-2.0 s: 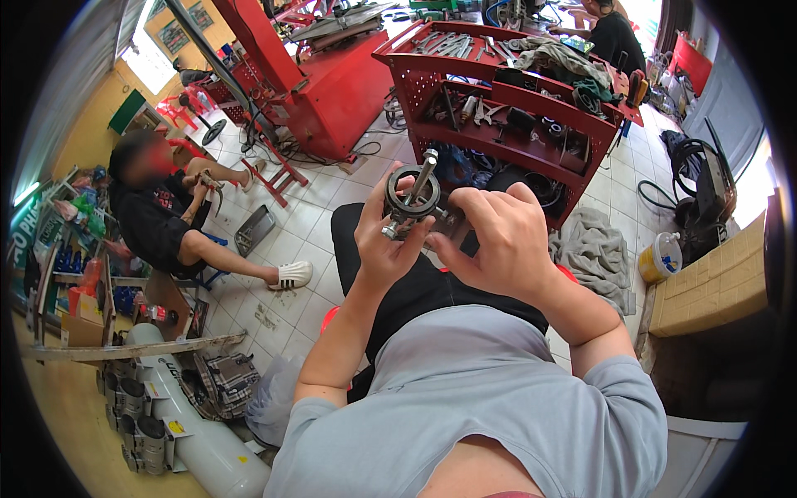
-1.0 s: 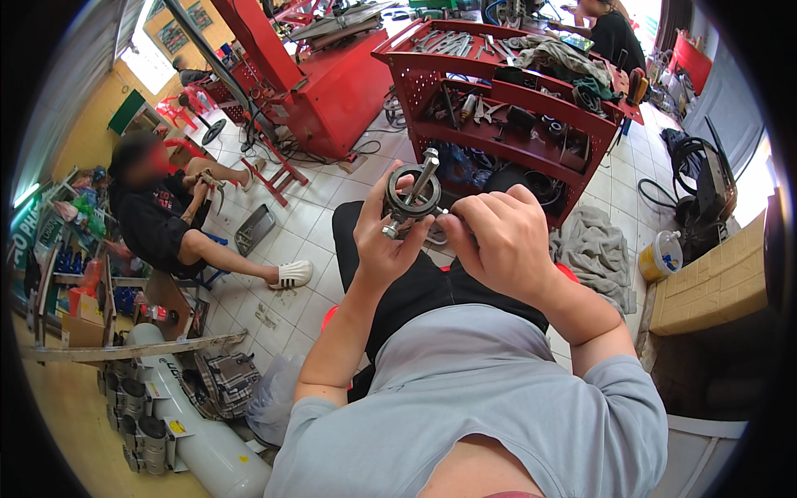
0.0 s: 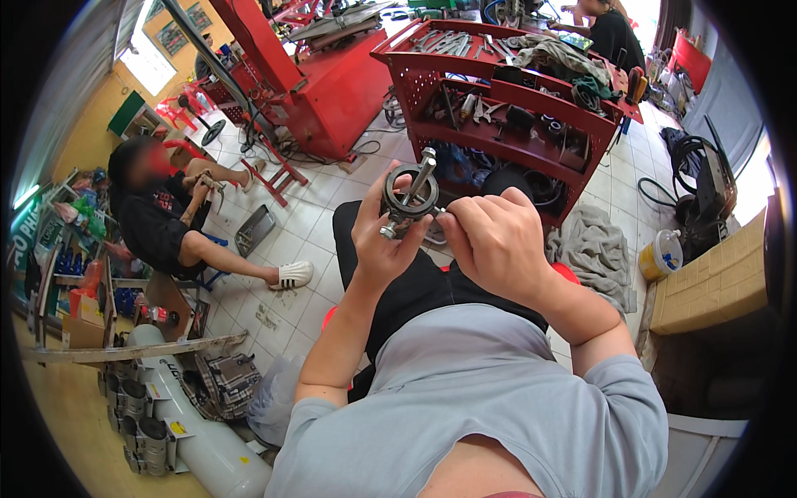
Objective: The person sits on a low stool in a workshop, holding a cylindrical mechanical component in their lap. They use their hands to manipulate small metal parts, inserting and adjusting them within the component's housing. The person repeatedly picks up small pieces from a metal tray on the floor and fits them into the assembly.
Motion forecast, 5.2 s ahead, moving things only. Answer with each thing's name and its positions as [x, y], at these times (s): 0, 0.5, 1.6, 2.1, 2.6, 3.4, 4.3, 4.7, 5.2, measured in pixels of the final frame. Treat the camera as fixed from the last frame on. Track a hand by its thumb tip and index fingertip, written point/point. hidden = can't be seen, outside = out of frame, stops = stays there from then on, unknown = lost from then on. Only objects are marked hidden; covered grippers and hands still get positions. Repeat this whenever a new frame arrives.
cylindrical metal puller with shaft and side bolts: [410, 195] [407, 195] [385, 182] [384, 182] [395, 183] [417, 188] [419, 189] [419, 189] [410, 200]
left hand: [427, 213]/[410, 192] [425, 212]/[403, 193] [407, 208]/[395, 192] [407, 207]/[397, 190] [415, 208]/[404, 193] [433, 209]/[408, 197] [437, 211]/[411, 196] [436, 212]/[410, 198] [429, 217]/[388, 215]
right hand: [442, 223]/[467, 225] [443, 225]/[464, 225] [437, 250]/[422, 194] [437, 241]/[425, 201] [438, 221]/[444, 185] [446, 203]/[453, 190] [447, 204]/[457, 191] [448, 205]/[457, 193] [444, 221]/[449, 205]

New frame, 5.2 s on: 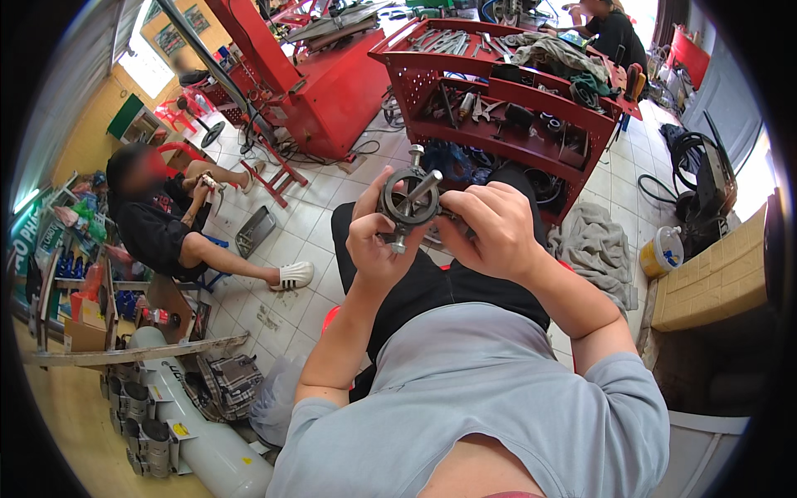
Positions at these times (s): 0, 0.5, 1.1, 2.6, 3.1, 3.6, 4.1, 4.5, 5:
cylindrical metal puller with shaft and side bolts: [408, 199] [412, 210] [404, 201] [407, 217] [408, 191] [416, 188] [411, 191] [406, 199] [410, 203]
left hand: [428, 216]/[386, 215] [427, 223]/[381, 227] [425, 222]/[376, 220] [425, 228]/[371, 229] [434, 218]/[384, 210] [438, 213]/[391, 203] [439, 220]/[383, 209] [433, 225]/[373, 216] [437, 230]/[367, 187]
right hand: [443, 221]/[447, 204] [447, 230]/[447, 213] [448, 225]/[452, 207] [447, 221]/[454, 241] [443, 209]/[452, 203] [447, 208]/[454, 186] [446, 213]/[452, 191] [453, 214]/[450, 204] [455, 210]/[452, 203]

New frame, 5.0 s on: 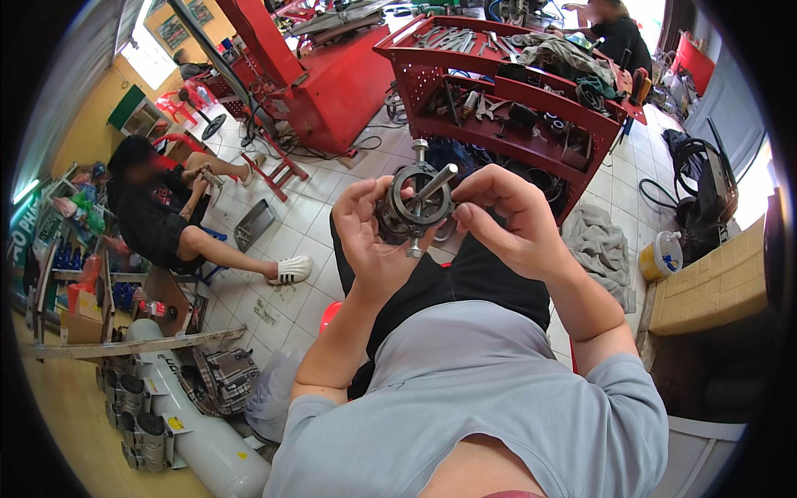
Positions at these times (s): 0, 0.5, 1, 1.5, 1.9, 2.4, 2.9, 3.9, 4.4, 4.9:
cylindrical metal puller with shaft and side bolts: [416, 199] [408, 205] [412, 208] [407, 205] [403, 202] [405, 202] [411, 211] [413, 220] [413, 222] [405, 216]
left hand: [442, 227]/[372, 182] [431, 222]/[382, 174] [434, 227]/[380, 174] [427, 221]/[376, 173] [428, 218]/[371, 169] [435, 220]/[380, 167] [446, 232]/[386, 182] [444, 236]/[397, 192] [445, 241]/[400, 196] [441, 236]/[391, 190]
right hand: [462, 207]/[459, 201] [453, 215]/[455, 199] [450, 227]/[450, 199] [453, 215]/[445, 202] [461, 211]/[448, 196] [462, 212]/[451, 200] [462, 214]/[452, 198] [461, 223]/[465, 206] [459, 227]/[465, 226] [450, 235]/[455, 212]

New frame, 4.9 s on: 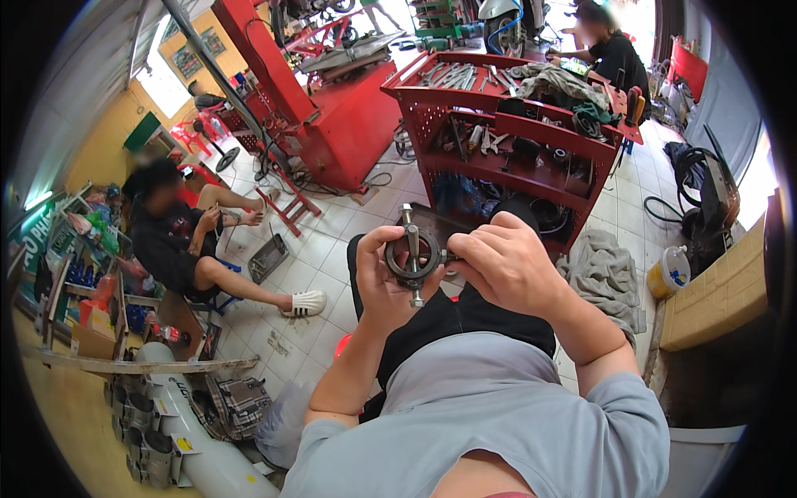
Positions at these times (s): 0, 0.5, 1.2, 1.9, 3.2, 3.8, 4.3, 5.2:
cylindrical metal puller with shaft and side bolts: [411, 254] [422, 250] [422, 248] [422, 229] [430, 212] [448, 190] [461, 200] [468, 190]
left hand: [445, 271]/[398, 231] [457, 271]/[410, 222] [454, 268]/[409, 219] [454, 247]/[415, 200] [460, 228]/[420, 181] [461, 188]/[447, 186] [421, 257]/[420, 257] [459, 271]/[459, 271]
right hand: [453, 269]/[456, 249] [463, 261]/[462, 242] [462, 263]/[459, 242] [451, 236]/[454, 219] [465, 223]/[456, 191] [438, 204]/[437, 205] [458, 212]/[461, 213] [456, 205]/[461, 206]

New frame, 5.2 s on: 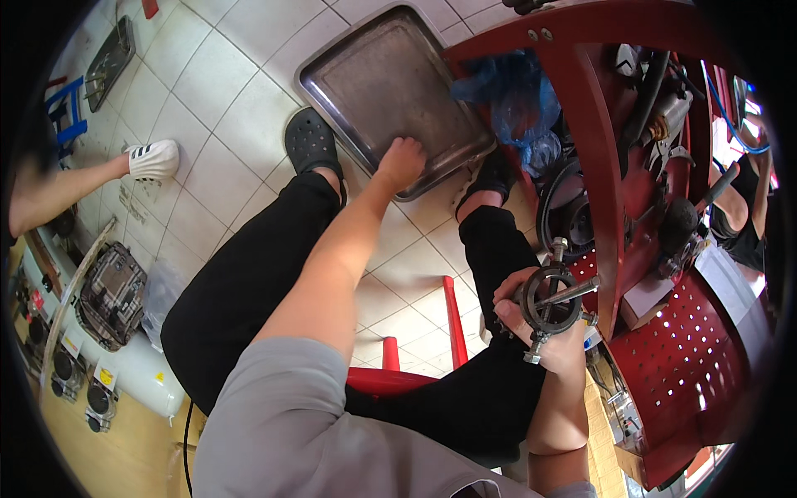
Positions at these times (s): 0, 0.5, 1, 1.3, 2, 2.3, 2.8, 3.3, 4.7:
cylindrical metal puller with shaft and side bolts: [550, 300] [549, 307] [544, 311] [545, 314] [556, 335] [513, 486] outside outside outside
small steel bolt with nut: hidden hidden hidden [391, 157] [425, 142] [415, 377] outside outside outside
left hand: [416, 166]/[416, 163] [390, 157]/[392, 154] [381, 160]/[380, 157] [388, 170]/[386, 170] [424, 123]/[428, 125] [414, 375]/[425, 374] outside outside outside
right hand: [496, 309]/[504, 293] [496, 314]/[505, 296] [491, 316]/[501, 300] [492, 317]/[502, 302] [500, 347]/[508, 321] [466, 497]/[474, 472] outside outside outside

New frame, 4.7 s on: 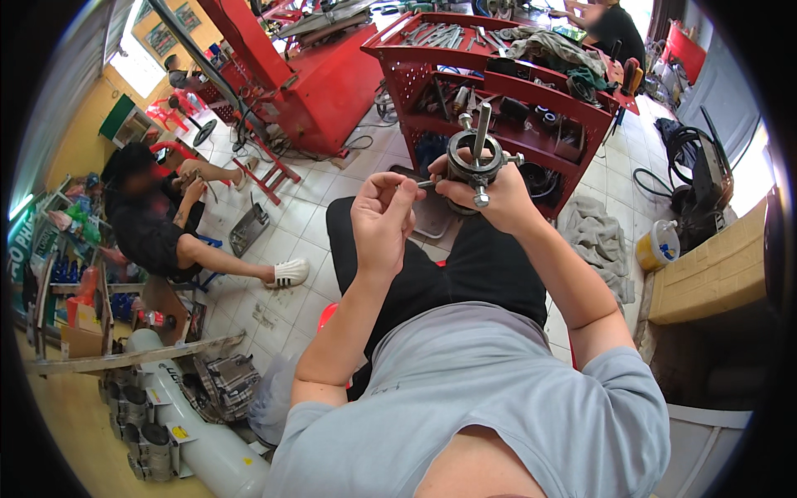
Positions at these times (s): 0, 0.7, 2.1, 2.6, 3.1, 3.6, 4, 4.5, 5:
cylindrical metal puller with shaft and side bolts: [474, 162] [480, 164] [460, 189] [478, 165] [483, 172] [477, 175] [472, 169] [477, 169] [475, 175]
small steel bolt with nut: [425, 184] [430, 189] [425, 196] [431, 194] [440, 195] [435, 199] [433, 194] [429, 187] [438, 194]
left hand: [405, 180]/[404, 180] [421, 195]/[416, 184] [419, 190]/[417, 190] [425, 203]/[424, 184] [429, 199]/[432, 194] [430, 205]/[427, 191] [434, 200]/[425, 189] [432, 199]/[423, 187] [439, 204]/[430, 196]
right hand: [440, 189]/[442, 170] [448, 198]/[447, 173] [451, 212]/[446, 180] [450, 198]/[450, 170] [448, 208]/[454, 183] [449, 213]/[452, 188] [444, 202]/[447, 181] [448, 203]/[438, 175] [443, 208]/[446, 185]

